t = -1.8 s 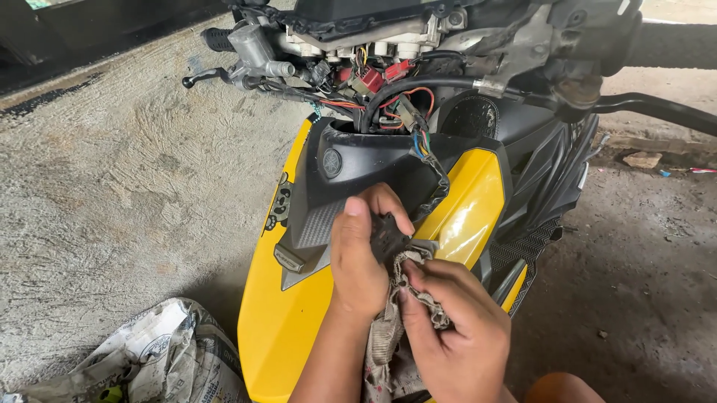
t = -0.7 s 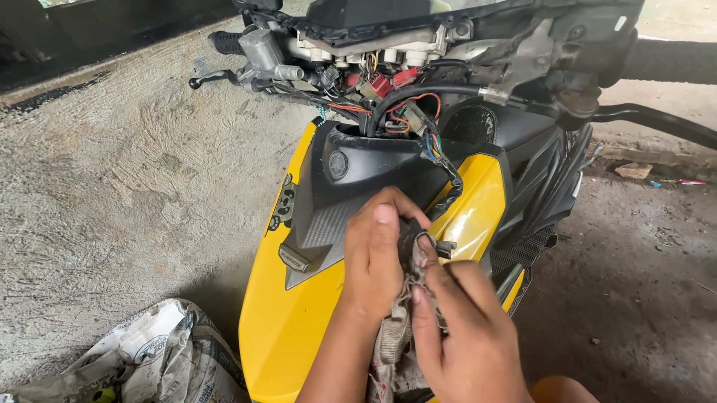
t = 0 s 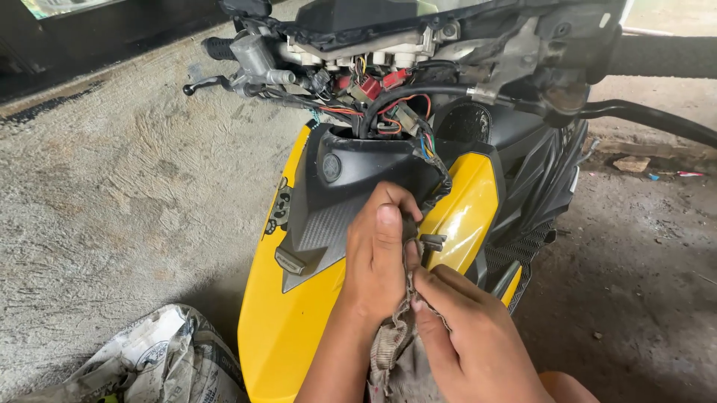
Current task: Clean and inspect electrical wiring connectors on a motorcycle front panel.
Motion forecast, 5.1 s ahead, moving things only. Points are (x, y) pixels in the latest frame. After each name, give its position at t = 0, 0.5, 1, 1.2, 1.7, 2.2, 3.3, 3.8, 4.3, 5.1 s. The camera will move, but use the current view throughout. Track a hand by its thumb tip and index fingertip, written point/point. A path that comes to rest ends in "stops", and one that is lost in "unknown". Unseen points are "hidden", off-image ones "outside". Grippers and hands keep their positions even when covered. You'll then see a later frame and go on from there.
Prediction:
dirty grey rag: (397, 341) (392, 349) (394, 348) (392, 347) (438, 337) (390, 338) (410, 335) (403, 343) (409, 333) (400, 346)
black switch with wire harness: (411, 233) (406, 234) (402, 231) (394, 231) (404, 243) (415, 246) (425, 239) stops
left hand: (385, 201)/(410, 216) (374, 203)/(409, 217) (369, 217)/(405, 218) (357, 216)/(399, 217) (367, 216)/(392, 219) (390, 212)/(387, 240) (414, 216)/(395, 245) (399, 206)/(388, 237) (408, 210)/(392, 241) (404, 206)/(390, 235)
right hand: (421, 305)/(410, 269) (415, 303)/(405, 260) (419, 309)/(405, 256) (417, 307)/(403, 254) (475, 303)/(442, 272) (400, 315)/(413, 261) (428, 276)/(441, 242) (416, 289)/(421, 256) (427, 264)/(444, 245) (418, 276)/(423, 258)

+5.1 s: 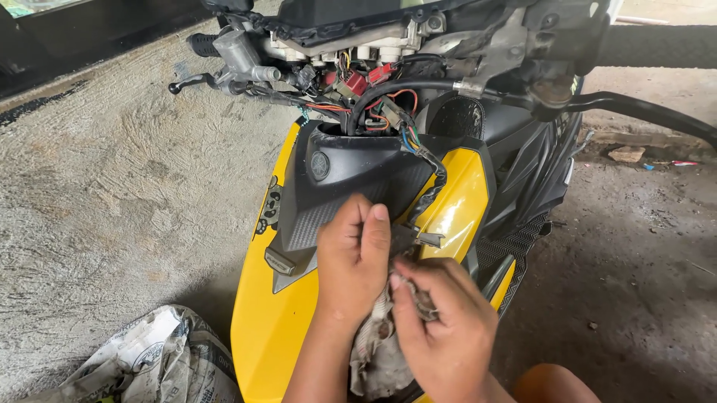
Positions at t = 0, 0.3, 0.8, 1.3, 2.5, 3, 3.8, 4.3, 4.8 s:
dirty grey rag: (380, 347) (376, 341) (397, 322) (406, 307) (384, 333) (384, 336) (394, 333) (414, 335) (437, 323)
black switch with wire harness: (402, 238) (399, 241) (404, 233) (398, 244) (394, 234) (389, 242) (398, 236) (384, 235) (365, 229)
left hand: (383, 208)/(371, 237) (382, 209)/(371, 239) (389, 212)/(374, 238) (380, 211)/(369, 239) (376, 217)/(378, 238) (370, 213)/(376, 237) (383, 225)/(374, 250) (366, 216)/(361, 242) (340, 216)/(354, 220)
right hand: (398, 277)/(403, 259) (402, 284)/(405, 269) (411, 258)/(426, 236) (422, 259)/(432, 238) (392, 258)/(394, 241) (395, 269)/(394, 255) (399, 266)/(400, 252) (439, 274)/(440, 260) (451, 240)/(449, 234)

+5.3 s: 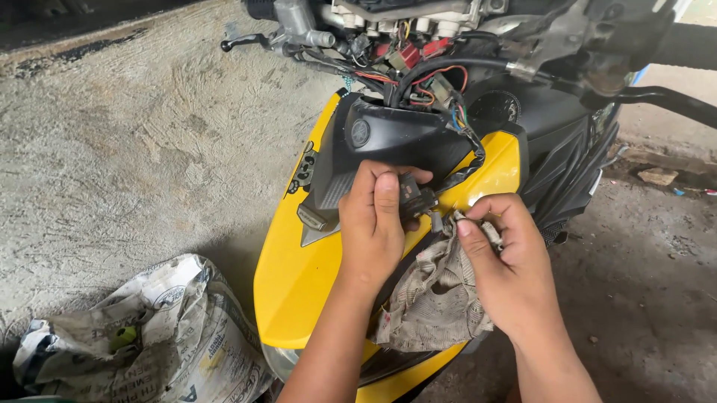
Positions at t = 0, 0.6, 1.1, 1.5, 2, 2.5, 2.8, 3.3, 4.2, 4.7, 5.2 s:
dirty grey rag: (437, 293) (439, 298) (452, 287) (431, 288) (422, 276) (442, 255) (436, 272) (433, 249) (427, 270) (485, 291) (488, 275)
black switch with wire harness: (413, 198) (421, 199) (393, 178) (377, 178) (379, 178) (372, 176) (375, 174) (383, 174) (390, 178) (380, 174) (381, 172)
left hand: (389, 171)/(403, 182) (435, 204)/(423, 165) (410, 188)/(408, 168) (394, 175)/(393, 176) (392, 173)/(401, 173) (381, 170)/(395, 173) (380, 171)/(396, 171) (396, 174)/(405, 174) (408, 184)/(410, 182) (396, 177)/(403, 183) (397, 178)/(404, 181)
right hand: (459, 225)/(468, 217) (465, 232)/(467, 224) (480, 237)/(484, 214) (458, 224)/(463, 203) (463, 216)/(462, 185) (450, 207)/(473, 188) (453, 215)/(458, 201) (463, 182)/(481, 178) (448, 194)/(472, 192) (494, 294)/(469, 245) (515, 235)/(498, 209)

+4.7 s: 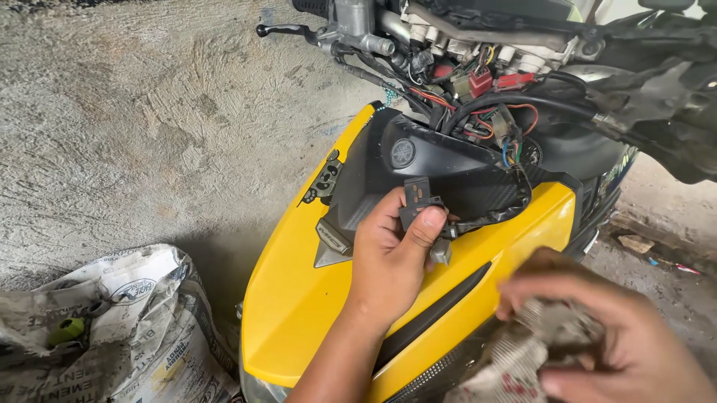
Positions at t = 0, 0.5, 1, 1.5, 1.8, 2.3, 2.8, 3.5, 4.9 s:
dirty grey rag: (521, 353) (512, 329) (459, 314) (460, 319) (460, 317) (456, 315) (485, 305) (490, 305) (472, 315)
black switch with wire harness: (420, 201) (421, 199) (429, 207) (421, 206) (432, 205) (430, 206) (441, 219) (442, 240) (456, 256)
left hand: (440, 209)/(441, 216) (442, 210)/(443, 213) (452, 219)/(449, 217) (443, 216)/(443, 216) (454, 220)/(450, 220) (455, 221)/(452, 218) (468, 235)/(438, 215) (472, 253)/(470, 201) (484, 267)/(476, 238)
right hand: (529, 357)/(509, 297) (547, 291)/(532, 260) (478, 235)/(499, 233) (479, 245)/(507, 252) (477, 234)/(501, 243) (475, 234)/(500, 239) (547, 222)/(548, 222) (525, 254)/(539, 228) (512, 220)/(535, 234)

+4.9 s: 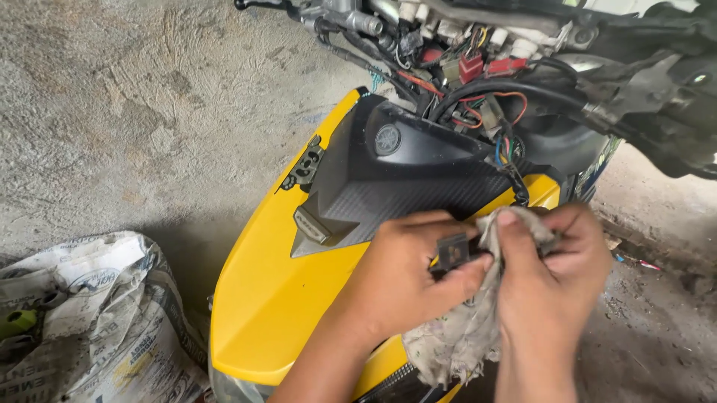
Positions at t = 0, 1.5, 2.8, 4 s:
dirty grey rag: (465, 313) (468, 319) (493, 325) (512, 318)
black switch with wire harness: (453, 252) (464, 234) (463, 247) (448, 228)
left hand: (481, 264)/(473, 234) (503, 257)/(493, 226) (444, 224)/(462, 217) (468, 226)/(445, 216)
right hand: (509, 217)/(532, 231) (516, 197)/(522, 221) (511, 232)/(504, 238) (536, 258)/(540, 226)

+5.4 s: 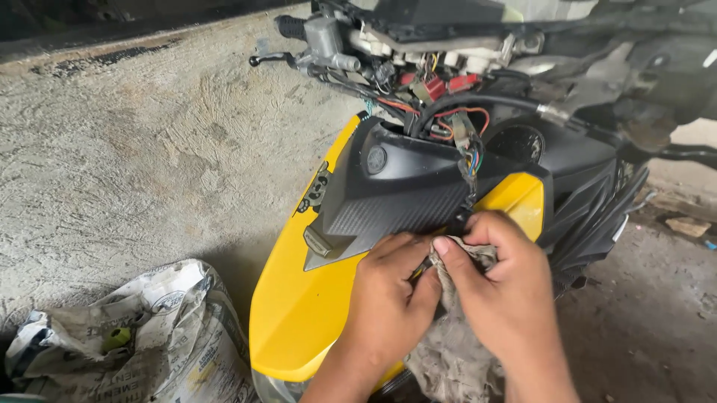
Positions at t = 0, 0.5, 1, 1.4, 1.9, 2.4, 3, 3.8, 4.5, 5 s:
dirty grey rag: (454, 336) (455, 335) (468, 321) (446, 336) (492, 331) (491, 301) (464, 312) (463, 306) (469, 320) (452, 293)
black switch with wire harness: (421, 269) (427, 270) (412, 262) (414, 263) (403, 236) (408, 270) (432, 281) (429, 280) (383, 265) (366, 263)
left hand: (434, 271)/(438, 243) (436, 271)/(437, 247) (436, 254)/(432, 234) (434, 259)/(434, 242) (431, 239)/(424, 207) (440, 230)/(441, 221) (455, 242)/(461, 240) (456, 238)/(447, 218) (442, 189)/(456, 178) (407, 191)/(421, 165)
right hand: (442, 239)/(468, 244) (456, 222)/(475, 236) (494, 221)/(500, 223) (466, 222)/(480, 235) (493, 240)/(481, 231) (510, 238)/(514, 221) (468, 211)/(470, 209) (482, 210)/(486, 205) (470, 234)/(469, 221) (497, 230)/(501, 203)

